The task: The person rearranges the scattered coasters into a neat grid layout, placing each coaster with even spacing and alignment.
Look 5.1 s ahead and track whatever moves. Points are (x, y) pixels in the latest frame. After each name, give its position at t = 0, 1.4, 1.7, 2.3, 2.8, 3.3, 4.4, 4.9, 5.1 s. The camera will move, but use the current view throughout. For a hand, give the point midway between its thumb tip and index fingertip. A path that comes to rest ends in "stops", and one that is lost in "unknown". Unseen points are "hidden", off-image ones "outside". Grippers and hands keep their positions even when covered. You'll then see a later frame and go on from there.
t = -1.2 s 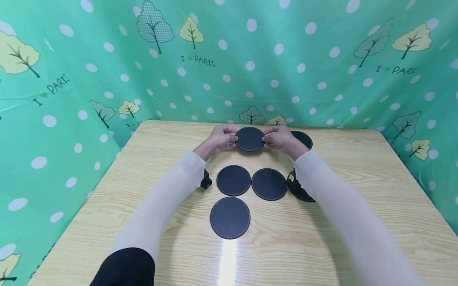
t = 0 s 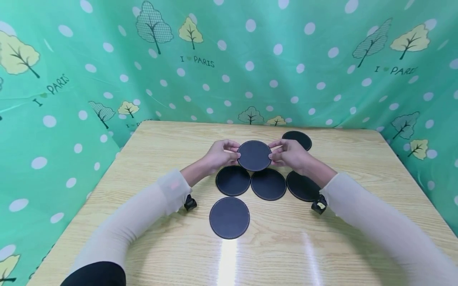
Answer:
round black coaster: (254, 156) (264, 199) (267, 207) (272, 215) (272, 224) stops
left hand: (238, 152) (247, 192) (250, 201) (255, 208) (258, 213) (258, 210) (264, 186) (268, 158) (272, 150)
right hand: (268, 153) (276, 192) (279, 199) (285, 208) (284, 217) (282, 217) (289, 183) (301, 151) (305, 143)

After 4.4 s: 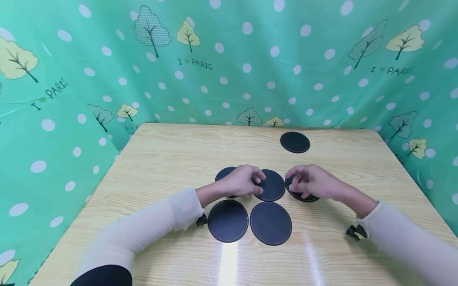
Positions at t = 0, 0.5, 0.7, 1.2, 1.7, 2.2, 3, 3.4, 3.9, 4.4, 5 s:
round black coaster: (295, 142) (295, 142) (295, 142) (295, 142) (295, 142) (294, 142) (293, 141) (293, 141) (294, 142) (297, 143) (300, 151)
left hand: (262, 186) (266, 159) (270, 150) (270, 139) (276, 137) (281, 138) (279, 136) (278, 137) (280, 137) (281, 140) (283, 147)
right hand: (287, 184) (299, 151) (303, 144) (309, 138) (308, 139) (303, 142) (304, 136) (305, 137) (306, 140) (310, 142) (314, 147)

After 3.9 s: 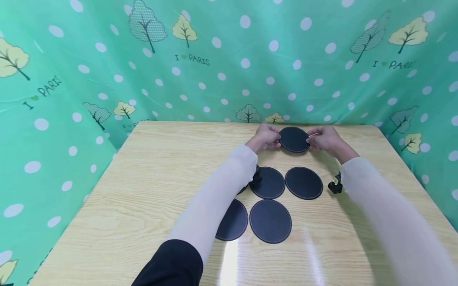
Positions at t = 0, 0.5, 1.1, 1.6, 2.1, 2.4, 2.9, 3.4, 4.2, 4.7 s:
round black coaster: (294, 139) (297, 141) (300, 148) (301, 161) (305, 179) (306, 188) (309, 202) (310, 212) (314, 220) (315, 222)
left hand: (279, 134) (281, 137) (283, 144) (285, 155) (288, 172) (291, 180) (292, 194) (293, 204) (297, 210) (297, 211)
right hand: (306, 137) (310, 139) (314, 144) (315, 156) (319, 173) (321, 182) (322, 194) (323, 204) (327, 212) (330, 213)

